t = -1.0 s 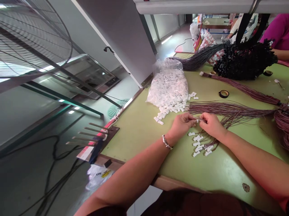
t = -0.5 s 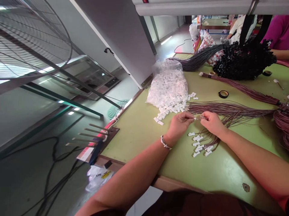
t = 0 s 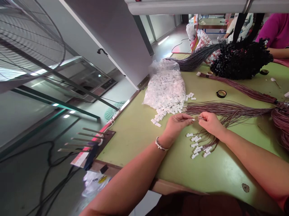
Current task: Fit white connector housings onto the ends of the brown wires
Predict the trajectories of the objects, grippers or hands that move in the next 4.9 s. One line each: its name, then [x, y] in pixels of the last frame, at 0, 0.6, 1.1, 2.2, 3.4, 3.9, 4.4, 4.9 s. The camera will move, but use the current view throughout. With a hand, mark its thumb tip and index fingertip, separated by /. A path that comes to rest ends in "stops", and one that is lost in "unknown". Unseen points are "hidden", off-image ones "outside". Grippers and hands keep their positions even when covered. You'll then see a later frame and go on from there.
white connector housing: [193, 119] [196, 121] [192, 122] [182, 117] [193, 122] stops
left hand: [193, 121]/[193, 119] [196, 123]/[194, 123] [192, 124]/[192, 125] [180, 117]/[181, 117] [195, 124]/[195, 122] stops

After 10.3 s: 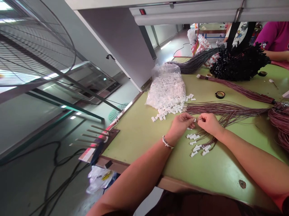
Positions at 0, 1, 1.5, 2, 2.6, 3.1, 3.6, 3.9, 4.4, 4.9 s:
white connector housing: [195, 120] [193, 119] [194, 119] [194, 120] [193, 120] [194, 120] [196, 135] [188, 127] stops
brown wire lead: [200, 119] [199, 119] [199, 119] [198, 121] [198, 120] [198, 120] [202, 134] hidden hidden hidden
white connector housing: hidden hidden hidden hidden hidden hidden hidden [155, 116] [156, 124] [177, 115]
left hand: [196, 119]/[193, 120] [196, 121]/[195, 118] [196, 121]/[196, 120] [196, 121]/[196, 122] [195, 122]/[194, 120] [196, 121]/[197, 122] [197, 138]/[199, 137] [159, 117]/[159, 118] [158, 121]/[157, 125] [178, 118]/[176, 116]
right hand: [199, 122]/[200, 124] [200, 121]/[199, 123] [200, 122]/[200, 124] [199, 122]/[198, 125] [198, 123]/[200, 125] [199, 123]/[200, 125] [200, 113]/[198, 115] [197, 125]/[193, 121] [197, 123]/[198, 124] [199, 124]/[199, 122]

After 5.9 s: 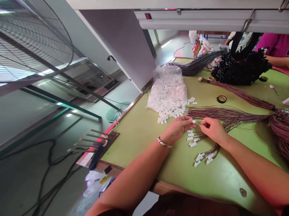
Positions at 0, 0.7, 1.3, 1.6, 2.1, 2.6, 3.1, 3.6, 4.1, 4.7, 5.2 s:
white connector housing: [194, 122] [193, 123] [195, 125] [196, 127] [196, 128] [201, 145] [190, 139] [190, 139] [190, 139] hidden hidden
brown wire lead: [199, 125] [199, 126] [200, 126] [201, 127] [201, 129] [207, 144] hidden hidden hidden hidden hidden
white connector housing: hidden hidden hidden hidden hidden hidden hidden [175, 106] [173, 114] [181, 118] [187, 119]
left hand: [194, 121]/[192, 121] [195, 124]/[194, 122] [197, 126]/[195, 125] [197, 128]/[196, 127] [199, 130]/[197, 129] [200, 147]/[202, 146] [185, 115]/[189, 114] [171, 108]/[176, 105] [175, 116]/[174, 116] [180, 118]/[181, 116] [188, 122]/[189, 118]
right hand: [201, 126]/[202, 129] [202, 127]/[202, 129] [200, 127]/[201, 130] [202, 129]/[202, 131] [200, 129]/[200, 132] [200, 123]/[197, 121] [196, 127]/[195, 122] [195, 117]/[195, 119] [195, 121]/[195, 122] [195, 120]/[198, 123] [195, 121]/[198, 124]

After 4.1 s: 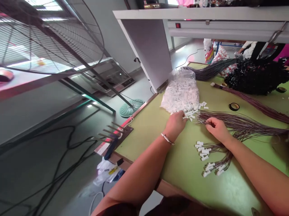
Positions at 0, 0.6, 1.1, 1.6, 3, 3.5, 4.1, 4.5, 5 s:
white connector housing: [185, 116] [194, 121] [199, 123] [200, 124] [203, 130] [200, 140] stops
brown wire lead: [205, 122] [206, 122] [206, 124] [206, 124] [208, 130] [207, 140] [207, 140] hidden hidden
white connector housing: hidden hidden hidden hidden hidden [185, 120] [193, 120] [199, 124] [200, 125]
left hand: [186, 119]/[185, 118] [193, 121]/[194, 119] [201, 126]/[202, 122] [202, 124]/[201, 123] [203, 131]/[207, 130] [189, 124]/[190, 123] [191, 121]/[193, 120] [199, 123]/[197, 122] [203, 128]/[200, 125]
right hand: [206, 126]/[206, 126] [207, 124]/[209, 128] [207, 126]/[210, 129] [208, 126]/[210, 129] [208, 131]/[208, 133] [207, 125]/[206, 125] [208, 126]/[208, 128] [208, 128]/[207, 130] [209, 130]/[207, 131]

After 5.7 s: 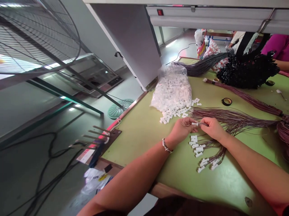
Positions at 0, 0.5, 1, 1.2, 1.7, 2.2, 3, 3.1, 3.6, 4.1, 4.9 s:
white connector housing: [195, 124] [196, 126] [194, 131] [191, 135] [191, 135] [191, 135] [191, 135] [191, 135] [191, 135] [191, 135] hidden
brown wire lead: [200, 124] [201, 125] [200, 127] [200, 135] [200, 135] hidden hidden hidden hidden hidden hidden
white connector housing: hidden hidden hidden hidden [185, 117] [193, 121] [195, 122] [194, 122] [196, 125] [196, 125] [199, 126]
brown wire lead: hidden hidden hidden [200, 119] [201, 120] [200, 121] [201, 122] [201, 122] [202, 125] stops
left hand: [200, 126]/[197, 124] [201, 128]/[197, 127] [196, 134]/[196, 132] [190, 131]/[191, 132] [185, 118]/[185, 119] [193, 120]/[191, 119] [194, 121]/[191, 121] [194, 121]/[190, 121] [200, 127]/[194, 126] [200, 126]/[195, 125] [197, 127]/[197, 129]
right hand: [200, 126]/[202, 129] [201, 128]/[202, 131] [200, 126]/[201, 129] [200, 121]/[200, 122] [202, 123]/[202, 125] [202, 123]/[203, 126] [203, 124]/[205, 127] [203, 123]/[205, 126] [202, 126]/[203, 129] stops

